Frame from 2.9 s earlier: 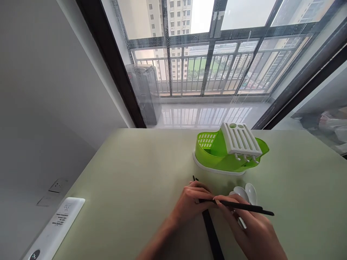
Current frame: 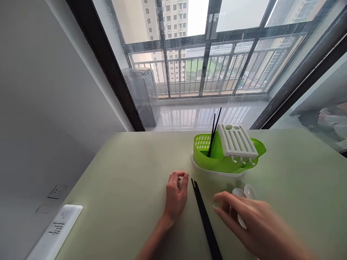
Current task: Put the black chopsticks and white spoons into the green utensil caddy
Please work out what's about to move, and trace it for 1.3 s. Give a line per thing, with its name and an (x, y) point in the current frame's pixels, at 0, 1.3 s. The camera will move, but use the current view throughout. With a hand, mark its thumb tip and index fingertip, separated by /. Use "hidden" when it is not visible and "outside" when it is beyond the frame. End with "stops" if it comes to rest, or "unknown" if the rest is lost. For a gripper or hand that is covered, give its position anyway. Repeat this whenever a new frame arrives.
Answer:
pair of black chopsticks: (206, 220) (210, 211)
right hand: (219, 209)/(216, 207) (212, 215)/(210, 214)

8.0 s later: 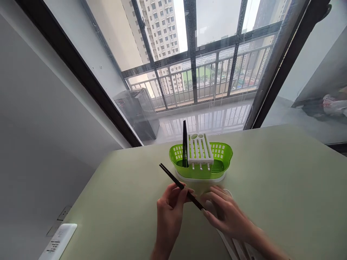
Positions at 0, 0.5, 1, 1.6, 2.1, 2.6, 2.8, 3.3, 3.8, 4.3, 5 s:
pair of black chopsticks: (182, 187) (189, 187) (130, 157) (174, 145) (178, 143) hidden hidden hidden hidden hidden hidden
white spoon: (227, 244) (227, 244) (227, 244) (227, 244) (227, 244) (227, 244) (227, 244) (222, 234) (164, 168) (178, 159) (183, 166)
left hand: (185, 189)/(185, 186) (179, 181)/(180, 181) (124, 155)/(124, 155) (176, 141)/(173, 140) (182, 141)/(179, 138) (158, 163)/(160, 166) (181, 183)/(183, 190) (211, 210)/(208, 210) (143, 166)/(140, 164) (169, 160)/(169, 157) (182, 169)/(182, 164)
right hand: (204, 209)/(204, 206) (208, 199)/(206, 207) (225, 185)/(217, 187) (245, 173)/(234, 173) (246, 172)/(235, 171) (229, 173)/(229, 181) (223, 177)/(225, 185) (226, 175)/(226, 183) stops

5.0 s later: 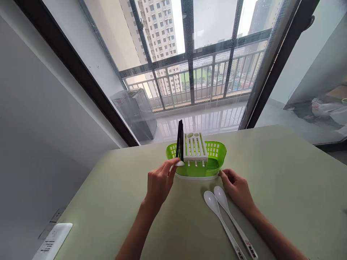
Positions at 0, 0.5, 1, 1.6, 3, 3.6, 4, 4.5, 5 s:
white spoon: (222, 220) (222, 220) (221, 219) (156, 163) (170, 160) stops
white spoon: (233, 219) (233, 219) (233, 219) (233, 219) (233, 219) (234, 220) (232, 227) (133, 150) (165, 143)
left hand: (178, 166)/(178, 162) (175, 181)/(169, 182) (213, 193)/(208, 201) (129, 153)/(129, 153) (164, 167)/(158, 158) (223, 196)/(217, 190) (221, 202)/(219, 203) (109, 149)/(101, 143) (155, 142)/(156, 140)

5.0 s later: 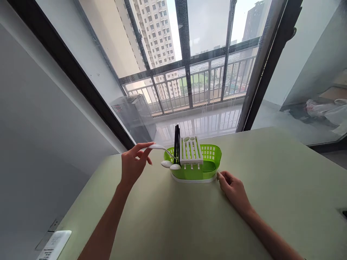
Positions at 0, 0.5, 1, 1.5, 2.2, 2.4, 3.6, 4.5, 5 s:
white spoon: (162, 148) (169, 157) (167, 157) (167, 156) (167, 158) (162, 152) (167, 159) (210, 135) (210, 135)
left hand: (152, 147)/(153, 145) (163, 155)/(165, 154) (163, 156)/(164, 156) (162, 156)/(165, 154) (163, 157)/(165, 157) (154, 151)/(155, 151) (162, 158)/(165, 157) (163, 171)/(161, 156) (188, 179)/(178, 166)

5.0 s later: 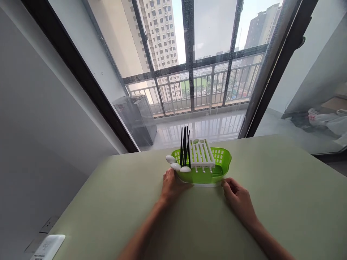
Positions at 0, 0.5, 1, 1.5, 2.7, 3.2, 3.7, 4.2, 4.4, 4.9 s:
green utensil caddy: (202, 165) (226, 150) (238, 146) stops
left hand: (191, 185)/(181, 170) (216, 170)/(201, 154) (221, 169)/(208, 151) (211, 192)/(211, 191) (210, 192)/(209, 186) stops
right hand: (222, 182)/(224, 191) (221, 179)/(223, 189) (220, 177)/(221, 187) (217, 180)/(221, 190) (216, 181)/(220, 191) (214, 184)/(216, 192) (212, 188)/(212, 186) stops

